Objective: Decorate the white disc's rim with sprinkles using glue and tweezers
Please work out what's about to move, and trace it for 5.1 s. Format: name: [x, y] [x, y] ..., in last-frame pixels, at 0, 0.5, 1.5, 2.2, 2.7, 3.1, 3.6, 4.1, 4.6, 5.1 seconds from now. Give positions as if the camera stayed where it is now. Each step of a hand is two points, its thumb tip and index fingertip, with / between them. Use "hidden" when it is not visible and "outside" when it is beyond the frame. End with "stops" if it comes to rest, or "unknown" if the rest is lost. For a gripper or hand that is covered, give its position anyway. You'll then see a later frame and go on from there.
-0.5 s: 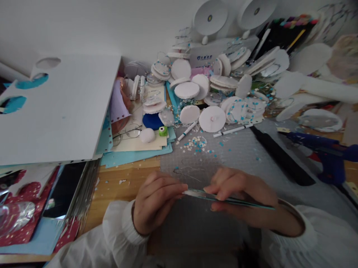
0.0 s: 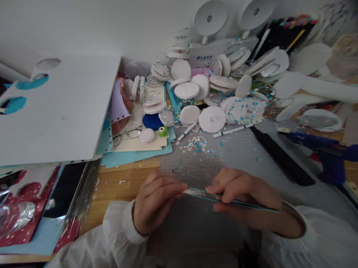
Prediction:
small white disc with wire and sprinkles: [193, 192] [193, 191] [189, 186] [185, 180] [182, 178] [180, 176] [180, 171] [179, 169] [182, 162] [182, 162]
teal tweezers: [237, 203] [238, 203] [245, 185] [241, 179] [229, 173] [222, 149] [216, 184] [258, 187] [231, 164] [230, 161]
left hand: [179, 194]/[189, 187] [179, 194]/[189, 187] [176, 189]/[184, 184] [173, 190]/[179, 188] unknown
right hand: [216, 209]/[226, 205] [216, 207]/[228, 206] [234, 185]/[240, 184] [230, 176]/[237, 179] [226, 162]/[223, 169] [231, 145]/[230, 146] [200, 191]/[205, 186] [245, 205]/[250, 194] [216, 164]/[218, 166] [216, 161]/[217, 162]

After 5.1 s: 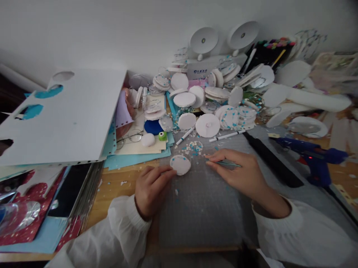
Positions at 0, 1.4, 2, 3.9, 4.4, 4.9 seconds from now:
teal tweezers: [223, 162] [203, 193] [211, 190] [178, 218] [176, 214] [176, 210]
left hand: [171, 176]/[177, 173] [155, 176]/[162, 180] [178, 192]/[183, 188] [183, 196]/[182, 210] [184, 195]/[179, 209] [184, 192]/[178, 205]
right hand: [210, 163]/[211, 164] [195, 192]/[192, 197] [206, 193]/[205, 195] [270, 195]/[276, 188] unknown

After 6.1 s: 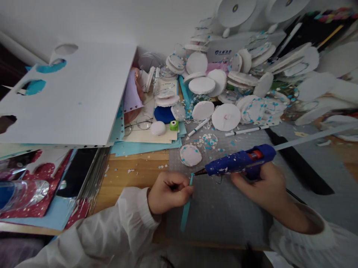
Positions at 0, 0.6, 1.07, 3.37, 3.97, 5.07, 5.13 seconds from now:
teal tweezers: [187, 203] [188, 203] [188, 203] [191, 208] [219, 232] [228, 167] [227, 167]
blue hot glue gun: [242, 162] [242, 163] [242, 163] [336, 161] stops
left hand: [195, 190]/[183, 201] [197, 190]/[181, 200] [197, 191]/[181, 199] [199, 191]/[191, 205] [201, 184]/[186, 205] [185, 181]/[193, 165] [185, 181]/[193, 165]
right hand: [235, 169]/[250, 176] [236, 169]/[250, 176] [237, 169]/[249, 175] [318, 209]/[328, 213] [204, 201]/[206, 209] [216, 164]/[221, 165] [216, 164]/[221, 166]

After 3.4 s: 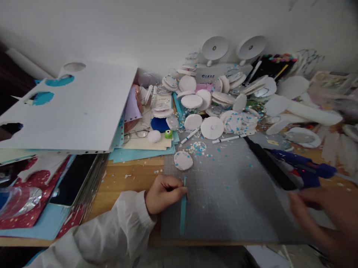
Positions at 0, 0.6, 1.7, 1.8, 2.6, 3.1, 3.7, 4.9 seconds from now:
teal tweezers: [183, 205] [208, 224] [214, 168] [214, 169] [211, 174] [209, 181] [208, 184] [210, 180]
left hand: [190, 188]/[184, 204] [191, 183]/[180, 204] [179, 183]/[186, 169] [179, 183]/[186, 169] [178, 182]/[184, 170] [178, 182]/[184, 170] [177, 181]/[184, 169] [178, 183]/[184, 173]
right hand: [282, 199]/[290, 202] [195, 198]/[197, 206] [205, 167]/[208, 167] [205, 167]/[208, 167] [201, 171]/[210, 176] [200, 175]/[208, 183] [198, 176]/[206, 188] [204, 179]/[204, 181]

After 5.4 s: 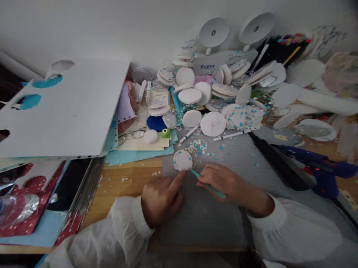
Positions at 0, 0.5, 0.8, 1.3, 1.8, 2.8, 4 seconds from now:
teal tweezers: [208, 185] [208, 184] [207, 184] [207, 184] [209, 182] [230, 155] [227, 182]
left hand: [177, 188]/[186, 172] [177, 188]/[186, 171] [179, 185]/[182, 179] [182, 187]/[181, 188] [180, 187]/[181, 185] [180, 188]/[184, 174] [185, 190]/[193, 192]
right hand: [201, 185]/[200, 186] [201, 184]/[199, 185] [201, 183]/[200, 185] [202, 184]/[199, 185] [203, 186]/[202, 185] [218, 157]/[220, 156] [216, 187]/[219, 185]

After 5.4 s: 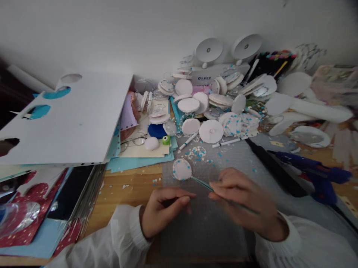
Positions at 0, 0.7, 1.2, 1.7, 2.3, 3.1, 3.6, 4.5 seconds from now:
teal tweezers: [225, 197] [182, 224] [181, 224] [180, 219] [179, 215] [180, 217] stops
blue hot glue gun: [314, 169] [314, 169] [315, 172] [348, 161] [221, 174] [221, 174] [220, 174] hidden
left hand: [190, 198]/[197, 201] [188, 200]/[180, 215] [188, 203]/[180, 217] [188, 202]/[176, 212] [186, 199]/[173, 210] [186, 201]/[174, 210] [187, 200]/[175, 211] [188, 200]/[176, 213]

